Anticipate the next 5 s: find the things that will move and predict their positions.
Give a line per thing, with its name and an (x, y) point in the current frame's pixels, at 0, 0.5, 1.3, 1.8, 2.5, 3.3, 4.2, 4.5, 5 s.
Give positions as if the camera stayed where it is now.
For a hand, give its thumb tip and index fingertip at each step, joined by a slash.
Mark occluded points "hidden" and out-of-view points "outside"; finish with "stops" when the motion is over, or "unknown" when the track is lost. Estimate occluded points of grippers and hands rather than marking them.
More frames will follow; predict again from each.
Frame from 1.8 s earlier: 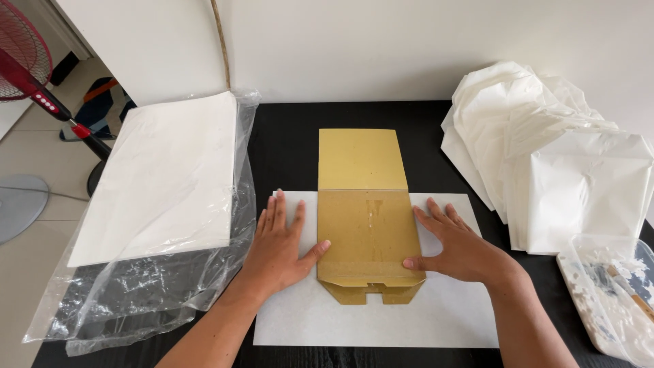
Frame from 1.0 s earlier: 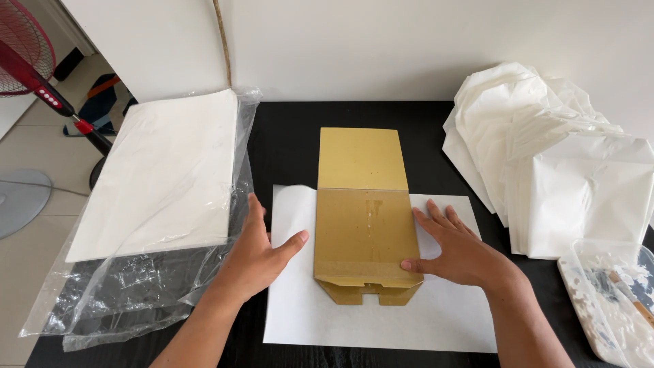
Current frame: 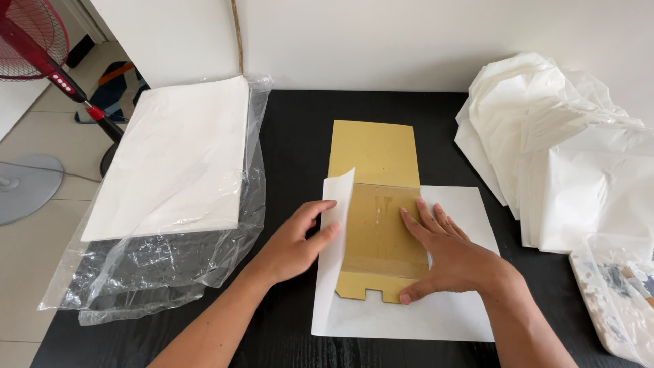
white paper sheet: (383, 312) (356, 278) (350, 264) (352, 262) (350, 262) (352, 262) (359, 276) (354, 266) (357, 267)
left hand: (337, 228)/(335, 205) (356, 258)/(335, 210) (361, 272)/(342, 216) (363, 273)/(343, 216) (362, 240)/(335, 183) (364, 247)/(337, 187) (387, 309)/(382, 247) (369, 359)/(401, 328) (357, 264)/(359, 226)

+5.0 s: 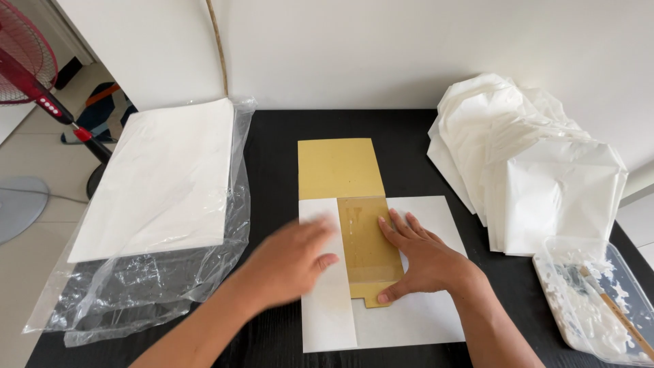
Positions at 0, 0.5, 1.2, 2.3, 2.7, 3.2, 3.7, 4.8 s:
white paper sheet: (335, 281) (335, 281) (418, 267) (413, 272) (393, 268) (356, 275) (353, 274) (348, 279)
left hand: (336, 271)/(338, 234) (345, 276)/(326, 214) (343, 280)/(326, 215) (343, 280)/(327, 215) (347, 281)/(327, 215) (347, 258)/(329, 218) (347, 257)/(339, 220) (340, 254)/(331, 220)
right hand: (378, 306)/(382, 218) (379, 270)/(401, 200) (419, 233)/(442, 199) (404, 241)/(404, 257) (372, 235)/(367, 247) (368, 237)/(364, 261) (366, 266)/(366, 241) (346, 270)/(364, 213)

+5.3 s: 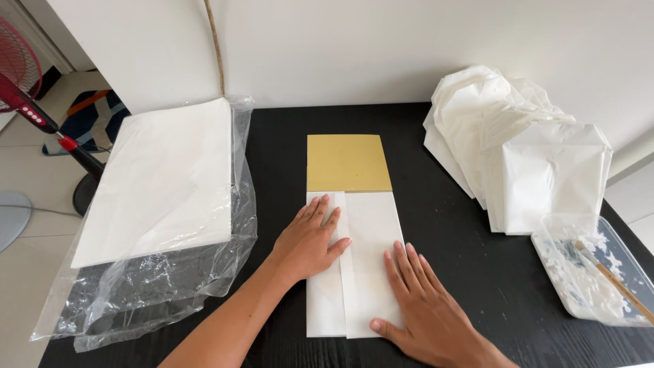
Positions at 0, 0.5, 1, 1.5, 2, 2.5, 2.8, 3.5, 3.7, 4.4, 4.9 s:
white paper sheet: (358, 265) (360, 269) (360, 269) (360, 269) (360, 269) (360, 269) (360, 269) (424, 278) (433, 270) (430, 282) (430, 277)
wooden-handled glue brush: (631, 297) (631, 297) (631, 297) outside outside outside outside outside outside (547, 254) (537, 241)
left hand: (349, 239)/(336, 206) (347, 240)/(335, 208) (347, 267)/(334, 227) (361, 235)/(334, 212) (360, 232)/(333, 212) (369, 231)/(346, 210) (358, 274)/(346, 210) (416, 235)/(385, 163) (426, 234)/(414, 176) (420, 231)/(432, 211) (425, 234)/(432, 211)
right hand: (368, 321)/(386, 252) (426, 366)/(417, 331) outside outside outside outside outside outside outside (560, 292)/(555, 278) (545, 273)/(539, 262)

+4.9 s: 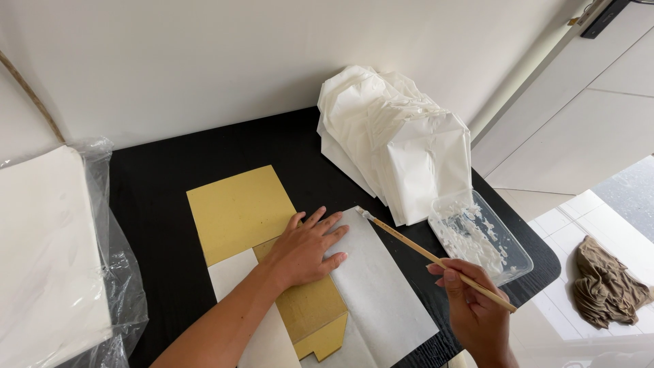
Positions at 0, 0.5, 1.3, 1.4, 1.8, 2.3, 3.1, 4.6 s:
wooden-handled glue brush: (435, 260) (432, 265) (438, 283) (441, 288) (461, 313) (472, 353) outside (434, 263)
right hand: (449, 273)/(443, 262) (445, 286)/(438, 270) (456, 307)/(440, 289) (459, 312)/(443, 296) (480, 339)/(462, 321) outside outside (456, 277)/(443, 264)

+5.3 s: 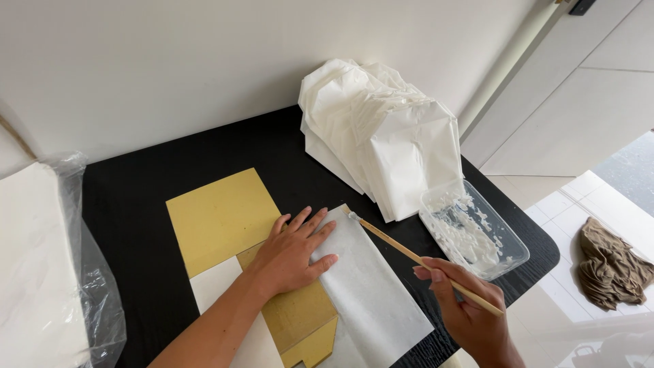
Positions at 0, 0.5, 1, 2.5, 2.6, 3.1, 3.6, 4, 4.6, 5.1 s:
wooden-handled glue brush: (421, 262) (421, 257) (453, 287) (502, 326) (518, 345) outside outside outside (592, 290) (563, 268)
right hand: (438, 274)/(428, 261) (438, 270)/(427, 256) (475, 294)/(459, 286) (531, 333)/(506, 328) (552, 349)/(525, 349) outside outside outside (632, 303)/(608, 293) (592, 276)/(571, 271)

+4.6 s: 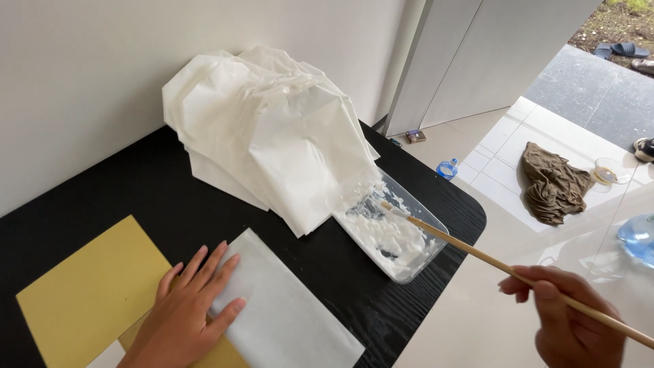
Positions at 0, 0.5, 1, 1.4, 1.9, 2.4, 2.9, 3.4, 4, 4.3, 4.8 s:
wooden-handled glue brush: (506, 269) (479, 245) (469, 243) (458, 220) (475, 292) (452, 341) (462, 364) (408, 344) outside (430, 364) outside
right hand: (544, 277)/(521, 268) (505, 249)/(486, 246) (499, 248)/(476, 247) (492, 217)/(470, 219) (552, 306)/(522, 291) (498, 358)/(471, 342) outside (445, 362)/(419, 360) outside outside outside

